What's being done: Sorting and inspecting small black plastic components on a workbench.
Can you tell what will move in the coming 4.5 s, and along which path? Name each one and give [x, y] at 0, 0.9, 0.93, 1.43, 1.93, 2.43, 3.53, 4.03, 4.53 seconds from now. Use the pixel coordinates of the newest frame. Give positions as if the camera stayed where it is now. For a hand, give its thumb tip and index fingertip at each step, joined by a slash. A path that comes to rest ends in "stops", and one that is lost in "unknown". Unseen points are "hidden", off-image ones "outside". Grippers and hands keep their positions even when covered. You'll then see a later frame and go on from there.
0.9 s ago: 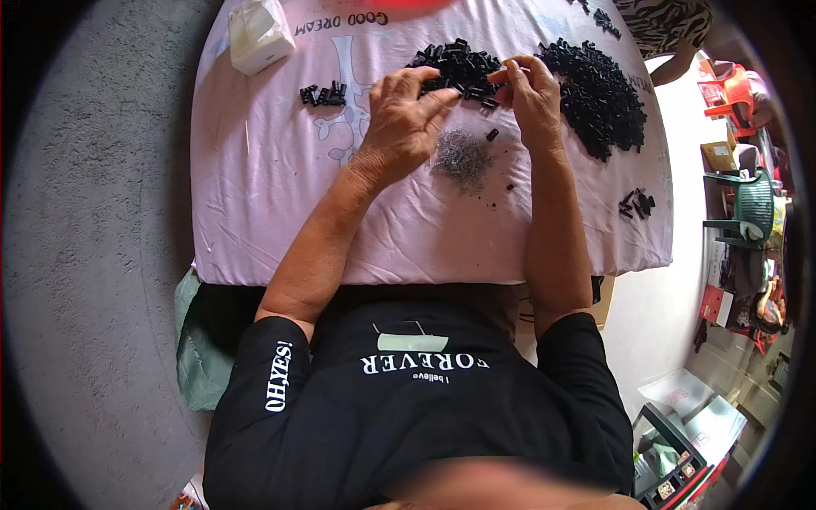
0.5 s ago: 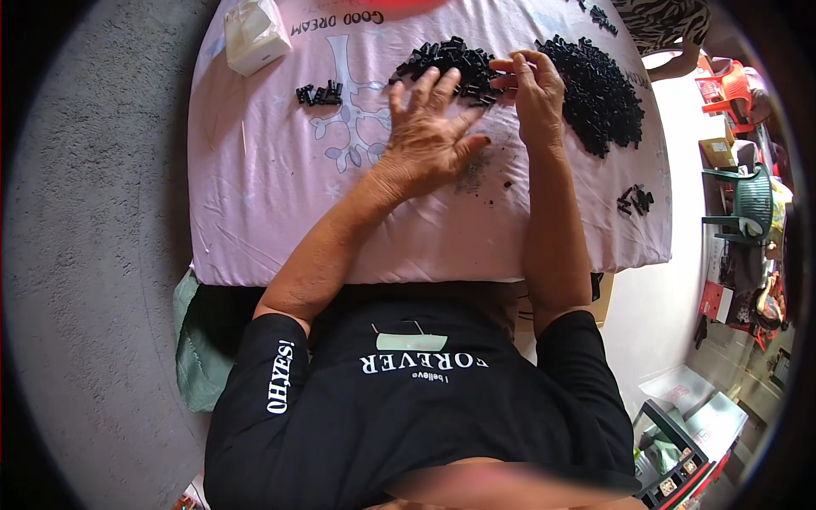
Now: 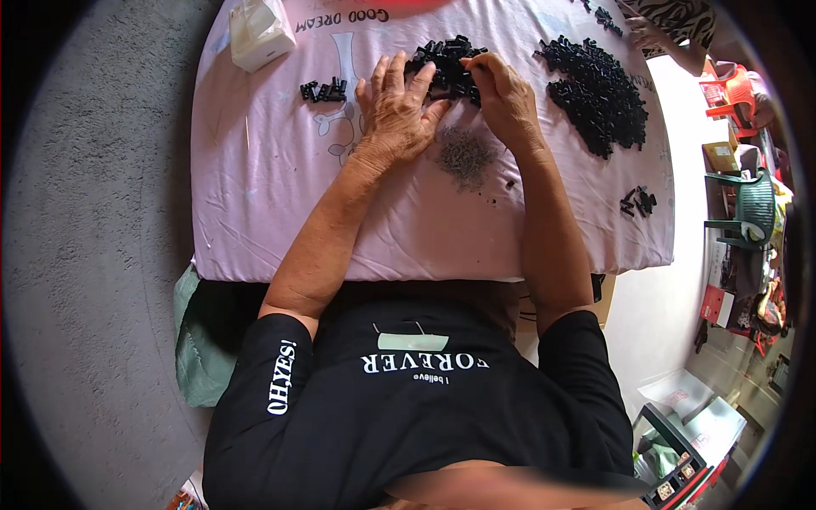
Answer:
left hand: [446, 106]/[432, 69] [443, 117]/[438, 79] [443, 116]/[438, 78] [447, 115]/[434, 75] [451, 117]/[437, 78] [447, 118]/[435, 79] [449, 92]/[436, 50] [439, 116]/[432, 76] [453, 97]/[451, 63]

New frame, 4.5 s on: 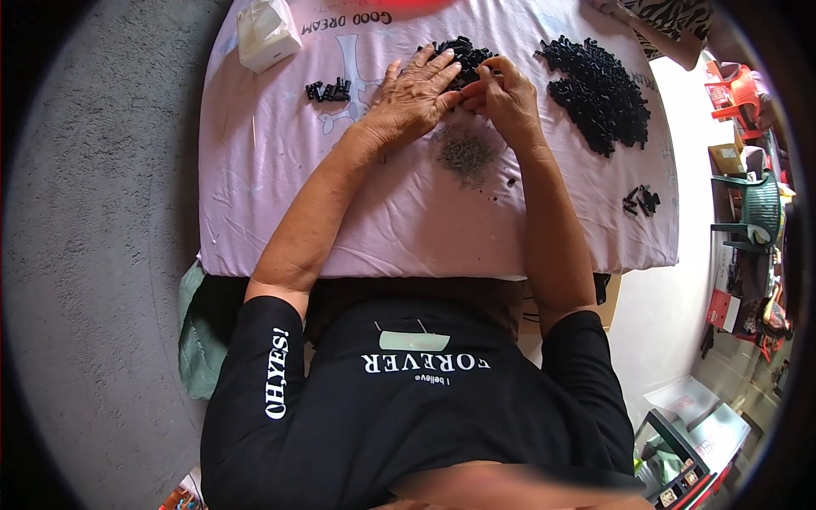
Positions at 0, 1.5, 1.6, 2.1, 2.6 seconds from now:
small black plastic tube: hidden [465, 70] [465, 70] [461, 73] [479, 61]
left hand: [455, 97]/[453, 64] [438, 103]/[437, 96] [440, 103]/[438, 96] [438, 111]/[432, 107] [440, 103]/[441, 103]
right hand: [479, 70]/[475, 70] [464, 80]/[460, 67] [464, 80]/[461, 68] [462, 84]/[460, 71] [478, 70]/[479, 63]

